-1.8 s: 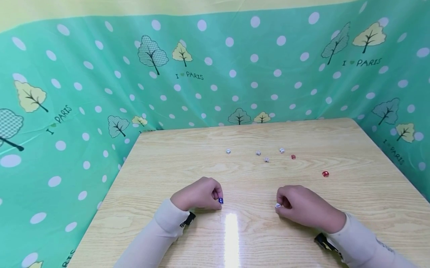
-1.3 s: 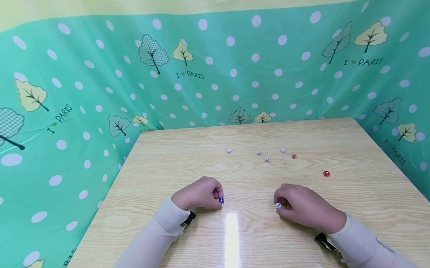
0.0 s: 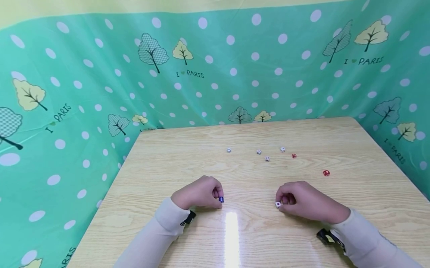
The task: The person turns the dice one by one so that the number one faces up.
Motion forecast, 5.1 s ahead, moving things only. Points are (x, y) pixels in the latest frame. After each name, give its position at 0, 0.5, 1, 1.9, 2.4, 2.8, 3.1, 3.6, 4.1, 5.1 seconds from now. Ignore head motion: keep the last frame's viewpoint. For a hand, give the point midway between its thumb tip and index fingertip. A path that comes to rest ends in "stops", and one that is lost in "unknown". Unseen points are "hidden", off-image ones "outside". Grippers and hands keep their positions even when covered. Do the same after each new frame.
white die: (277, 204) (278, 204) (282, 200) (304, 181) (317, 176) (320, 175) (322, 174) (323, 173) (323, 173) hidden
right hand: (278, 208) (277, 209) (281, 202) (304, 184) (316, 180) (320, 178) (321, 176) (323, 175) (322, 175) (290, 152)

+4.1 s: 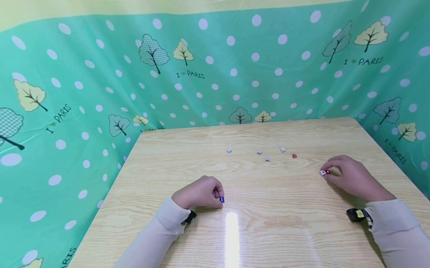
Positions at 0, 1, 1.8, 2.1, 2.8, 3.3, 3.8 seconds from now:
white die: (283, 150) (283, 150) (281, 152) (278, 161) (278, 191) (276, 206) (277, 206)
right hand: (322, 175) (290, 152) (280, 154) (277, 163) (278, 194) (276, 210) (275, 210)

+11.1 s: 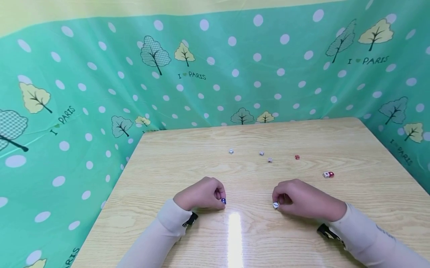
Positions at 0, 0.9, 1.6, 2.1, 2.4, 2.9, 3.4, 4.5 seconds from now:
white die: (275, 205) (276, 205) (276, 204) (274, 203) (274, 204) (277, 203) (280, 199) (316, 174)
right hand: (276, 208) (277, 209) (275, 208) (274, 207) (274, 207) (276, 207) (280, 203) (315, 178)

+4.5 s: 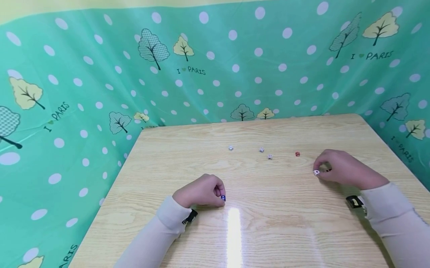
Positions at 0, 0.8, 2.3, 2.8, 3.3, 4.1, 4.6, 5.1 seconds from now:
white die: (270, 157) (270, 157) (270, 157) (270, 157) (270, 157) (271, 156) (271, 170) (271, 186)
right hand: (316, 176) (322, 175) (328, 176) (328, 176) (311, 164) (268, 159) (265, 166) (266, 188)

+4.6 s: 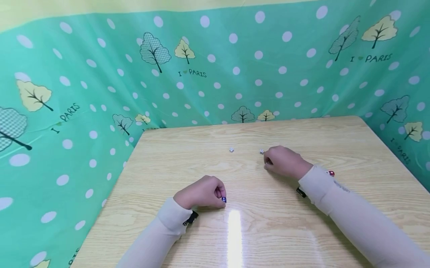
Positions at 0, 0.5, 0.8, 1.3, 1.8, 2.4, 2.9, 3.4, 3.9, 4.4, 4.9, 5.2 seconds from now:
white die: (271, 171) (271, 187) (271, 199) (272, 204) (273, 204) (270, 205) (269, 206) (271, 206) (271, 206) (271, 206) (270, 204) (271, 201)
right hand: (265, 167) (266, 189) (268, 203) (271, 210) (270, 209) (268, 210) (269, 211) (271, 209) (270, 209) (268, 211) (269, 209) (270, 206)

